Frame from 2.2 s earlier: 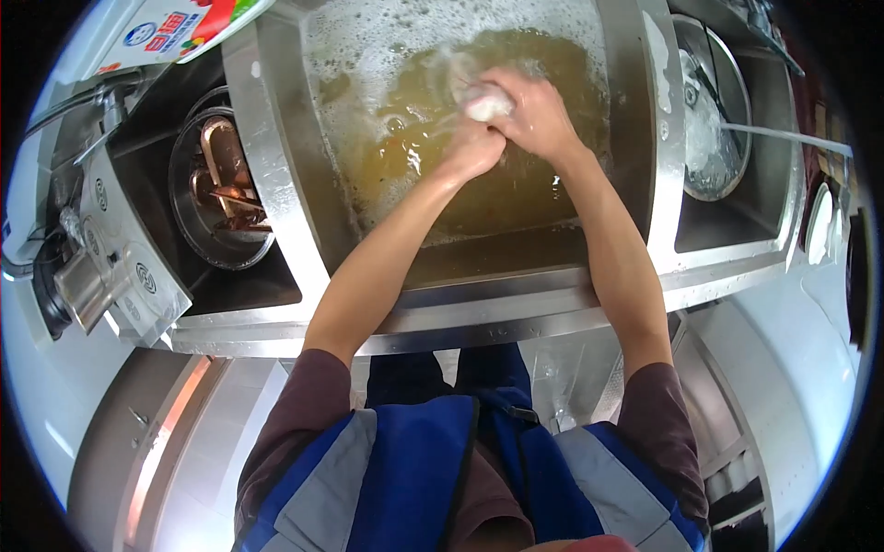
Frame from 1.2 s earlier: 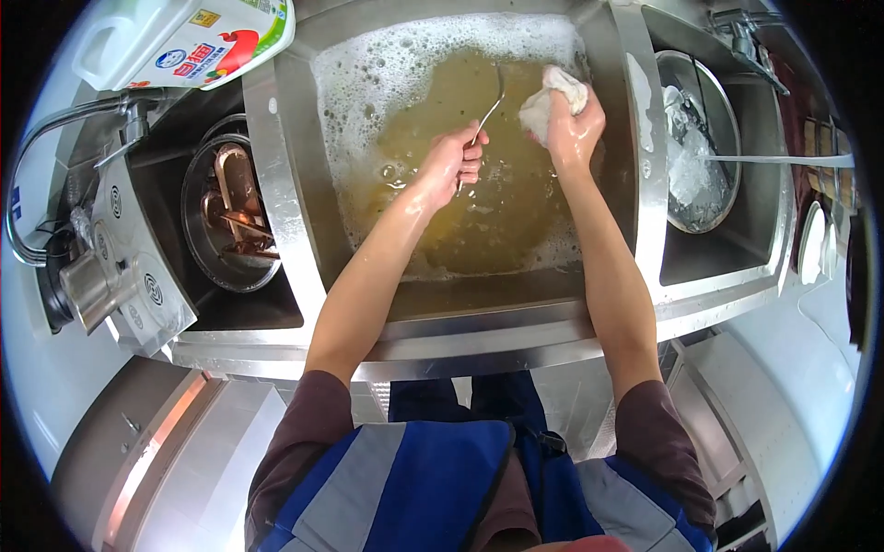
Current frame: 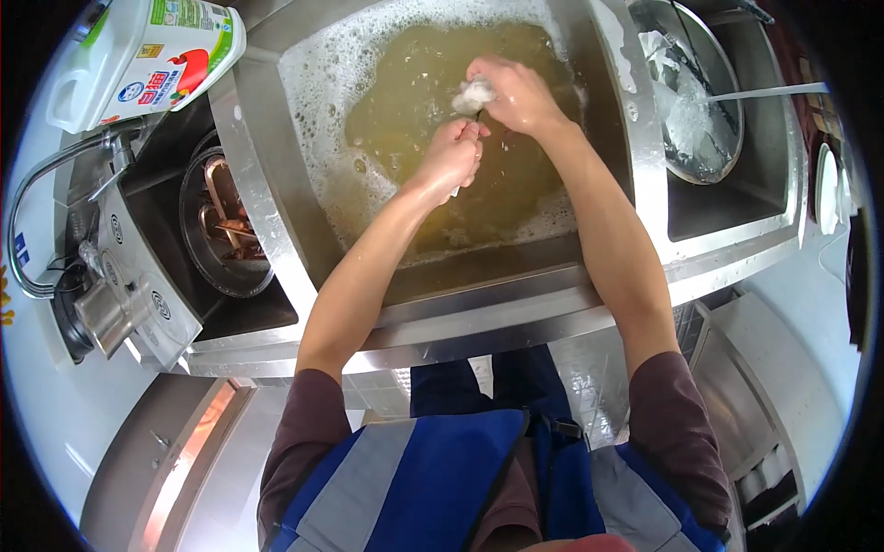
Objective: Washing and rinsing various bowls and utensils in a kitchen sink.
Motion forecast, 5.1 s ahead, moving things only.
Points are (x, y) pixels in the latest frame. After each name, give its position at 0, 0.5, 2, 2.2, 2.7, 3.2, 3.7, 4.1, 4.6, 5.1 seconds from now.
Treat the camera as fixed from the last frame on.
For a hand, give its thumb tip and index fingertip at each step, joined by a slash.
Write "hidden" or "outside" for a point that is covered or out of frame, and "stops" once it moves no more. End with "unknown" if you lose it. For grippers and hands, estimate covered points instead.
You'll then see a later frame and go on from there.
metal fork: (474, 124) (468, 118) (459, 141) (446, 128) (464, 112) (484, 97) (438, 134) (460, 134) (491, 136) (527, 139)
white dishcloth: (474, 97) (465, 96) (520, 60) (499, 59) (468, 74) (509, 68) (506, 62) (439, 89) (476, 121) (571, 106)
left hand: (476, 124)/(487, 136) (473, 120)/(482, 131) (463, 122)/(475, 136) (445, 114)/(455, 119) (462, 123)/(463, 129) (462, 111)/(476, 117) (451, 131)/(448, 136) (448, 114)/(448, 117) (482, 132)/(489, 128) (511, 154)/(516, 163)
right hand: (493, 91)/(480, 73) (479, 96)/(471, 77) (525, 53)/(538, 43) (497, 55)/(507, 40) (484, 75)/(485, 54) (519, 77)/(523, 62) (511, 72)/(525, 56) (450, 93)/(453, 72) (495, 108)/(503, 95) (582, 104)/(593, 79)

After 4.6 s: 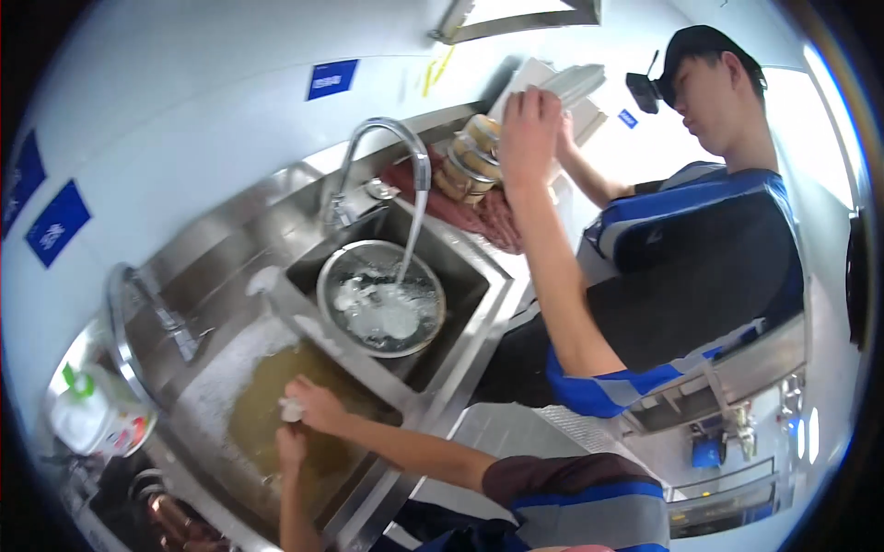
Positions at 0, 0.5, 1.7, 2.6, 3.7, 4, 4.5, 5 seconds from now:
metal fork: (306, 411) (322, 400) (283, 445) (267, 394) hidden hidden hidden hidden
white dishcloth: (291, 408) (325, 375) (372, 430) (362, 424) (361, 424) (367, 350) (367, 344) (396, 388)
left hand: (302, 411)/(304, 407) (321, 414)/(328, 416) (289, 456)/(292, 458) (277, 417)/(273, 416) outside outside outside outside
right hand: (296, 395)/(294, 385) (331, 362)/(326, 345) (378, 432)/(363, 423) (370, 440)/(356, 432) (361, 390)/(345, 373) (361, 334)/(358, 307) (363, 357)/(355, 324) (385, 395)/(377, 384)

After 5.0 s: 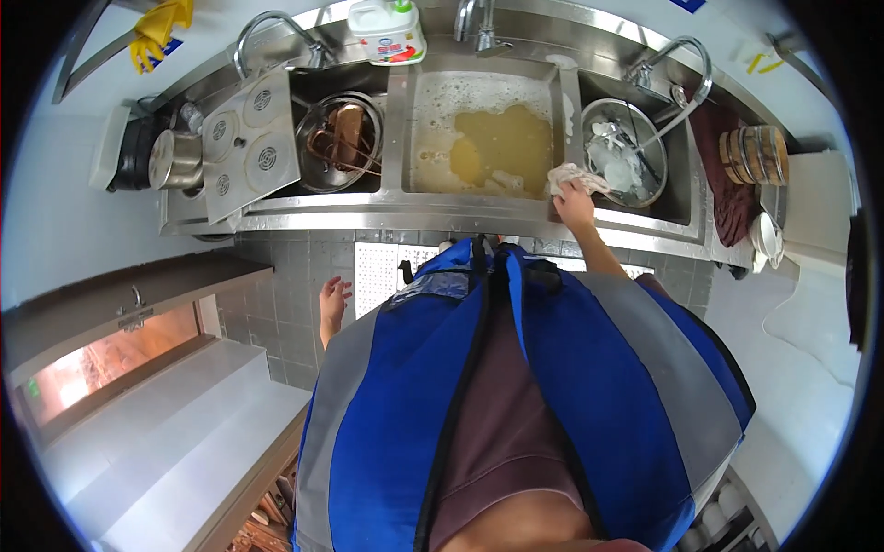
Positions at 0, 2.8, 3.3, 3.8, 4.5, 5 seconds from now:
cream bowl with red and black markings: (467, 161) (467, 161) (467, 161) (467, 161) (461, 154) (477, 91)

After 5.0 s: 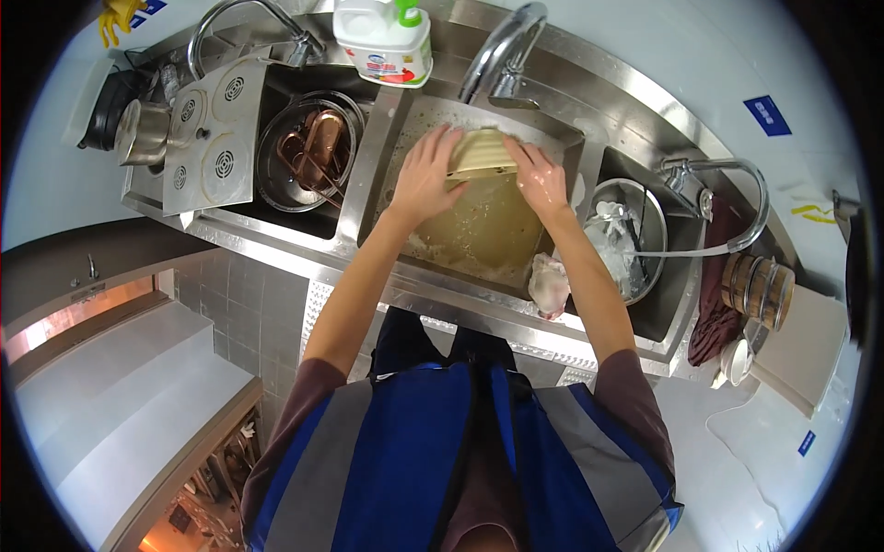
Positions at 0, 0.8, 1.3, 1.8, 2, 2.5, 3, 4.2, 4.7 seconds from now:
white dishcloth: (548, 284) (545, 225) (450, 167) (495, 185) (513, 192) (497, 191) (476, 191) (432, 154) (457, 59)
cream bowl with red and black markings: (481, 156) (479, 179) (491, 196) (475, 193) (470, 190) (462, 195) (438, 189) (384, 135) (385, 109)
left hand: (451, 161)/(454, 127) (452, 197)/(462, 187) (458, 199)/(462, 182) (457, 194)/(457, 169) (453, 186)/(459, 153) (443, 191)/(437, 177) (421, 163)/(419, 168) (366, 132)/(370, 107) (380, 72)/(392, 58)
right hand: (526, 164)/(508, 137) (538, 228)/(547, 214) (455, 172)/(462, 162) (486, 171)/(490, 161) (481, 196)/(486, 187) (494, 192)/(503, 181) (483, 201)/(482, 177) (436, 155)/(437, 133) (441, 51)/outside

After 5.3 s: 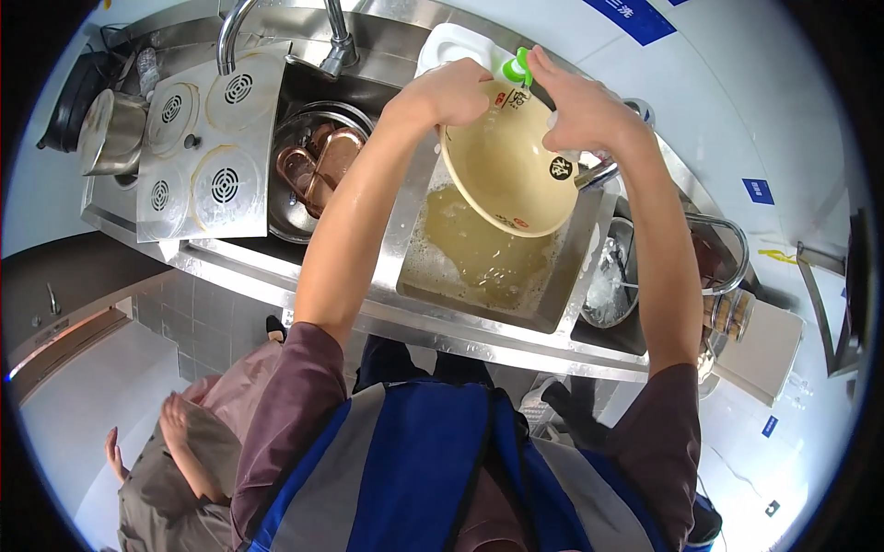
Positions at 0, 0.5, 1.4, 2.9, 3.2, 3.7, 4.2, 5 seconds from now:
white dishcloth: (559, 127) (542, 251) (493, 242) (478, 237) (492, 246) (481, 232) (517, 236) (484, 216)
cream bowl with red and black markings: (508, 160) (464, 218) (465, 262) (476, 273) (468, 263) (476, 268) (473, 247) (468, 254)
left hand: (483, 103)/(483, 94) (442, 179)/(453, 164) (456, 228)/(461, 220) (467, 234)/(470, 229) (464, 229)/(468, 223) (468, 230)/(477, 226) (467, 212)/(469, 206) (465, 222)/(470, 221)
right hand: (562, 142)/(533, 60) (538, 246)/(543, 225) (497, 244)/(497, 228) (492, 241)/(485, 221) (504, 248)/(499, 227) (496, 241)/(489, 219) (513, 236)/(515, 223) (488, 226)/(485, 214)

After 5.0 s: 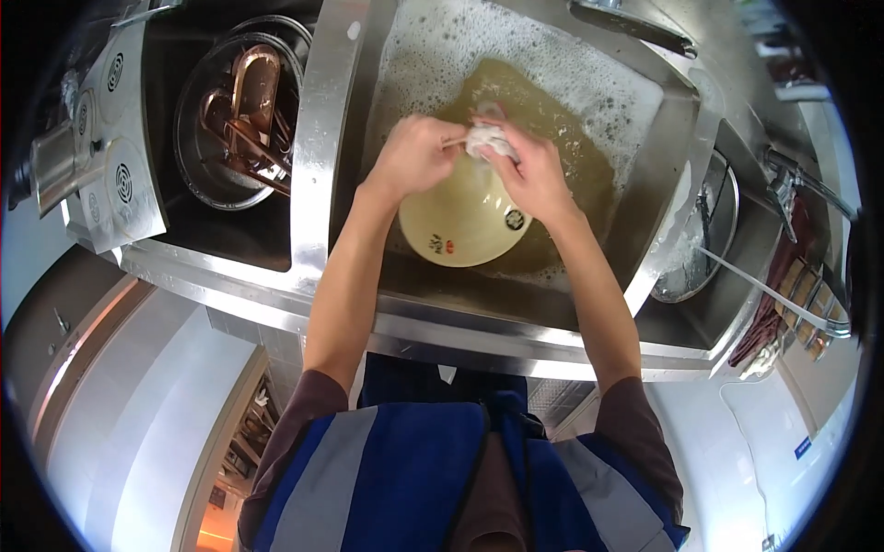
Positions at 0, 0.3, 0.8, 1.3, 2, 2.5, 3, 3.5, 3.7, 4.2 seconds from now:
white dishcloth: (488, 139) (525, 169) (524, 173) (569, 188) (541, 203) (538, 203) (538, 198) stops
cream bowl with red and black markings: (464, 203) (457, 195) (456, 198) (487, 227) (486, 224) (488, 227) (487, 219) stops
left hand: (457, 152)/(465, 148) (456, 145)/(465, 133) (455, 141)/(463, 131) (483, 174)/(507, 165) (494, 169)/(491, 162) (496, 169)/(493, 161) (495, 163)/(493, 154) stops
right hand: (497, 156)/(490, 136) (524, 173)/(520, 158) (518, 160)/(511, 147) (530, 175)/(541, 172) (509, 159)/(515, 164) (514, 162)/(516, 163) stops

